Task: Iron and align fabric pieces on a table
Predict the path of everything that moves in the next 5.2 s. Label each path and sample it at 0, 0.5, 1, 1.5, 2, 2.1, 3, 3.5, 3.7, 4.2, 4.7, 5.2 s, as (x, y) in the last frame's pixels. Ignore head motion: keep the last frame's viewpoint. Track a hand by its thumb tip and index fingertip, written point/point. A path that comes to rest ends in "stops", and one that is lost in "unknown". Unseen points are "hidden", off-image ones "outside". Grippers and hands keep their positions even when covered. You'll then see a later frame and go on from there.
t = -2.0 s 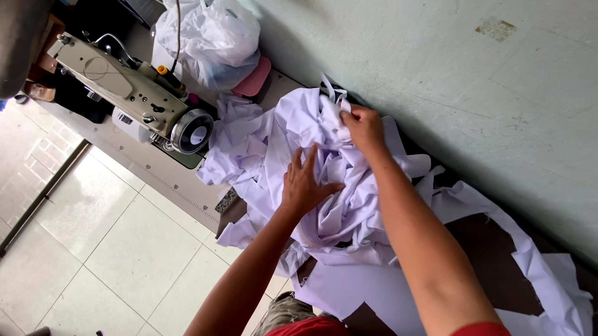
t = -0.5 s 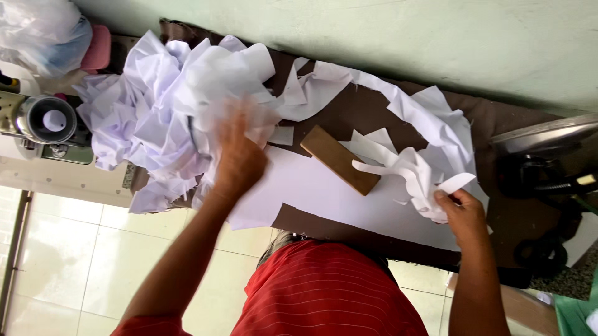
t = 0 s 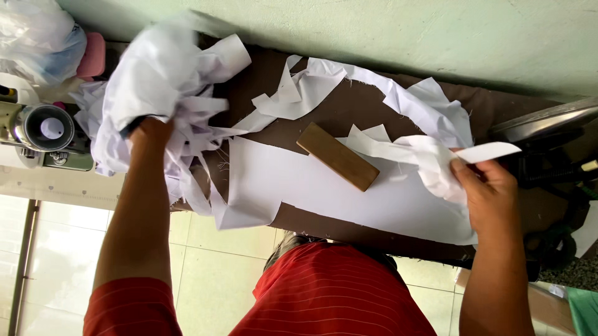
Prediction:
white garment with navy trim: (157, 77) (223, 121) (98, 100) (139, 124) stops
bunch of white fabric strips: (432, 162) (421, 164) (430, 175) (414, 166) (416, 168) (416, 168) (411, 159) (417, 168) (417, 168) (411, 149) (374, 147) (374, 147)
long narrow white fabric strip: hidden hidden hidden hidden hidden hidden hidden hidden hidden (332, 157) (310, 173) (325, 192)
wooden block: (338, 157) (338, 157) (337, 123) (372, 110) stops
left hand: (180, 106)/(147, 112) (266, 164)/(257, 165) (124, 117)/(106, 115) (322, 190)/(315, 161) (255, 149)/(247, 135) (273, 161)/(270, 154) (356, 215)/(358, 209) (384, 168)/(381, 170) (367, 171)/(365, 171) (292, 139)/(290, 128) (298, 175)/(294, 158) (260, 166)/(252, 156)
right hand: (455, 163)/(455, 152) (389, 175)/(403, 161) (347, 149)/(353, 116) (354, 162)/(350, 146) (350, 203)/(351, 191) (364, 206)/(363, 199) (390, 157)/(394, 158) (505, 207)/(495, 217) (499, 230)/(516, 221) (420, 157)/(426, 165) (330, 192)/(333, 169) (380, 218)/(381, 219)

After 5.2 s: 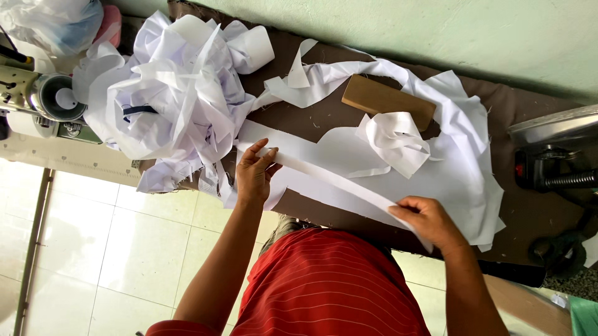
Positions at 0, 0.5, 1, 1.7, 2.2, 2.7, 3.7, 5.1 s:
long narrow white fabric strip: (336, 182) (347, 197) (356, 198) (356, 197) (355, 195) (343, 190) (335, 193) (338, 190)
left hand: (273, 151)/(266, 141) (271, 169)/(268, 168) (304, 199)/(292, 198) (272, 198)/(271, 197) (272, 174)/(262, 173) (258, 167)/(253, 159) (271, 186)/(249, 163) (349, 222)/(347, 195)
right hand: (391, 212)/(392, 214) (392, 190)/(397, 188) (371, 183)/(373, 173) (360, 205)/(368, 195) (360, 198)/(367, 196) (356, 193)/(367, 193) (399, 215)/(406, 215) (423, 220)/(430, 215)

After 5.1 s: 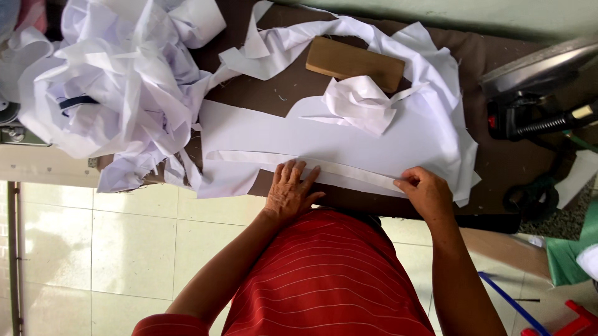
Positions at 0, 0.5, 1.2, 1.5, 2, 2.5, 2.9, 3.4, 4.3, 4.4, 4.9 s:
steam iron with green hose: (534, 93) (534, 93) (534, 93) (534, 93) (534, 93) (534, 93) (534, 93) (556, 84) (413, 190) (407, 188) (370, 181)
left hand: (325, 196)/(319, 168) (313, 194)/(304, 165) (298, 187)/(286, 161) (299, 179)/(287, 162) (327, 189)/(328, 172) (334, 190)/(341, 174) (336, 189)/(350, 177) (330, 189)/(351, 175) (329, 189)/(344, 176) (324, 189)/(337, 175) (298, 183)/(298, 168)
right hand: (398, 184)/(405, 178) (359, 198)/(354, 184) (350, 196)/(353, 181) (351, 193)/(354, 181) (352, 197)/(360, 180) (355, 198)/(363, 181) (389, 203)/(395, 189) (536, 107)/(548, 107) (398, 202)/(410, 190) (393, 201)/(404, 189) (358, 188)/(369, 174)

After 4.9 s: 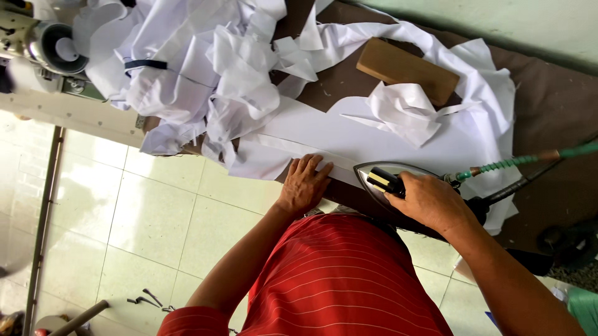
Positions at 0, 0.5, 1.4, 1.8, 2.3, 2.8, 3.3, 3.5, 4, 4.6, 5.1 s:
steam iron with green hose: (404, 189) (392, 184) (390, 185) (392, 184) (406, 191) (444, 208) (412, 192) (401, 187) (374, 175) (343, 164) (405, 186)
left hand: (328, 179)/(331, 164) (270, 149)/(272, 140) (238, 106)/(240, 90) (289, 157)/(289, 157) (340, 180)/(344, 167) (342, 180)/(341, 167) (342, 181)/(340, 166) (336, 178)/(333, 164) (318, 171)/(316, 158) (298, 167)/(299, 146) (306, 166)/(309, 157)
right hand: (389, 194)/(401, 182) (375, 187)/(388, 173) (372, 190)/(386, 176) (369, 190)/(384, 175) (390, 195)/(402, 182) (426, 215)/(447, 214) (394, 195)/(406, 181) (380, 189)/(393, 174) (352, 175)/(365, 165) (321, 165)/(336, 159) (380, 191)/(395, 186)

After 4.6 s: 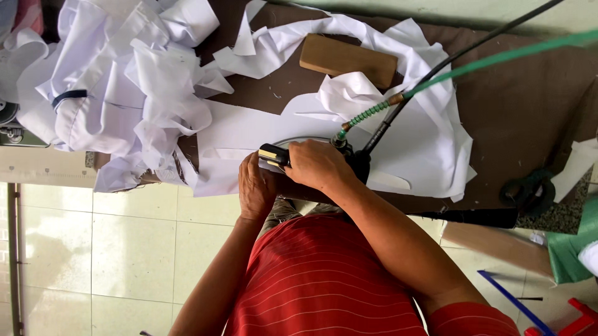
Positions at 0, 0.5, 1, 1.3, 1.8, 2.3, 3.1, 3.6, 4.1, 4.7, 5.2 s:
steam iron with green hose: (304, 163) (365, 173) (386, 180) (388, 179) (388, 179) (382, 180) (373, 177) stops
left hand: (263, 175)/(260, 154) (272, 172)/(273, 162) (298, 182)/(298, 159) (326, 200)/(314, 165) stops
right hand: (284, 168)/(298, 159) (345, 182)/(359, 174) (373, 187)/(384, 177) (372, 189)/(384, 177) (372, 189)/(384, 177) (367, 188)/(377, 172) (348, 188)/(368, 175) (365, 161)/(371, 176) (362, 183)/(374, 173) stops

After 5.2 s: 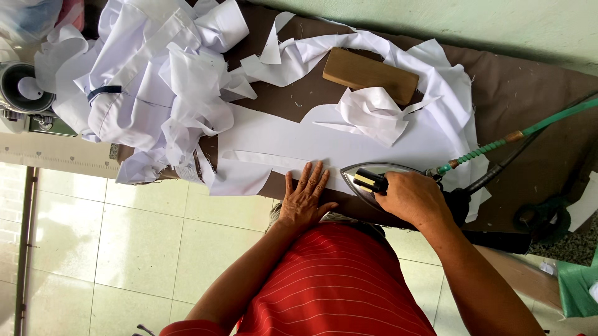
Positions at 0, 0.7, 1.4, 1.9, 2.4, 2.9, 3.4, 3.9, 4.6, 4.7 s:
left hand: (338, 205)/(330, 170) (338, 205)/(330, 170) (338, 205)/(330, 170) (337, 205)/(329, 170) (339, 198)/(328, 169) (298, 141)/(293, 138) (283, 142)/(283, 146) (297, 140)/(294, 137) (295, 173)/(291, 179) (292, 157)/(291, 159)

